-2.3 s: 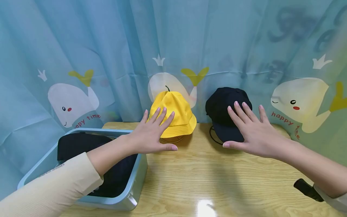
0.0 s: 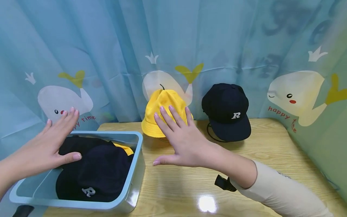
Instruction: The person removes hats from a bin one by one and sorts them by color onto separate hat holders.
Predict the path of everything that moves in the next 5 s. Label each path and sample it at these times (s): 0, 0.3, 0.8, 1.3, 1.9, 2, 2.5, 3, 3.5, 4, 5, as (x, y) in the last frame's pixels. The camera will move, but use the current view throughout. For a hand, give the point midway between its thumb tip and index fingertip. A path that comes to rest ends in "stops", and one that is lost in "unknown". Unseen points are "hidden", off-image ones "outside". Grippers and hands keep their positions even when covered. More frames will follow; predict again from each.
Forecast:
light blue plastic bin: (81, 172) (81, 172) (81, 172) (81, 172) (82, 171) (82, 171) (87, 171) (91, 171) (100, 171) (108, 171) (128, 171)
navy cap with white R: (98, 173) (98, 173) (98, 173) (98, 173) (98, 172) (97, 172) (102, 171) (103, 173) (112, 172) (120, 172) (138, 173)
black cap with gothic R: (80, 147) (80, 147) (80, 147) (80, 147) (76, 149) (75, 149) (80, 148) (81, 149) (90, 149) (96, 148) (112, 148)
left hand: (80, 134) (63, 139) (53, 150) (47, 164) (41, 168) (42, 168) (47, 170) (51, 171) (59, 171) (63, 172) (85, 180)
right hand: (153, 138) (141, 143) (127, 152) (119, 166) (118, 167) (119, 167) (123, 167) (128, 170) unknown

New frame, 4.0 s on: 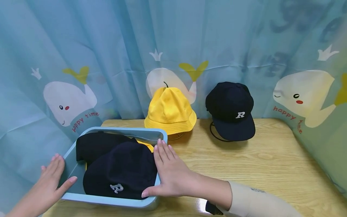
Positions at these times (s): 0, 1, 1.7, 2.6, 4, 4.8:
light blue plastic bin: (111, 168) (130, 168) (136, 168) (162, 165) (199, 165) (209, 165)
navy cap with white R: (123, 170) (142, 171) (147, 170) (172, 166) (208, 167) (218, 169)
black cap with gothic R: (100, 145) (116, 145) (120, 145) (142, 144) (172, 144) (183, 145)
left hand: (67, 167) (88, 175) (92, 171) (119, 169) (155, 168) (164, 170)
right hand: (147, 169) (170, 169) (176, 171) (198, 169) (242, 171) (256, 175)

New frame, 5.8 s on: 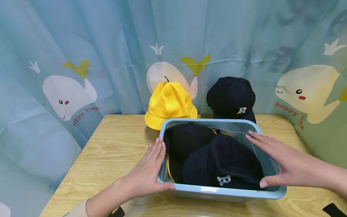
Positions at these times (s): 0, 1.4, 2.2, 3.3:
navy cap with white R: (224, 163) (228, 167) (238, 163) (251, 131)
left hand: (170, 164) (169, 164) (169, 163) (182, 154)
right hand: (253, 162) (220, 153) (229, 144) (253, 108)

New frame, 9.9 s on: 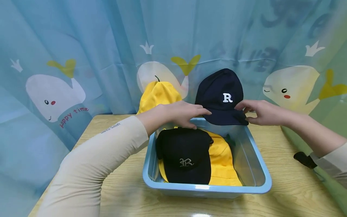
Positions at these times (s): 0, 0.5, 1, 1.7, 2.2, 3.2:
black cap with gothic R: (185, 156) (185, 156) (185, 156) (185, 156) (186, 156) (192, 146)
left hand: (204, 122) (189, 126) (166, 147) (158, 169) (158, 174) (158, 176)
right hand: (241, 115) (231, 117) (217, 119) (189, 130) (185, 137) (196, 122)

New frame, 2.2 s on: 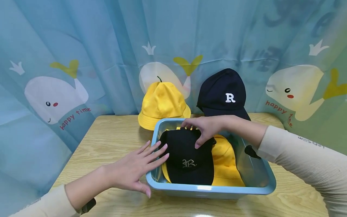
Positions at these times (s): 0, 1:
black cap with gothic R: (189, 156) (194, 146)
right hand: (188, 138) (199, 122)

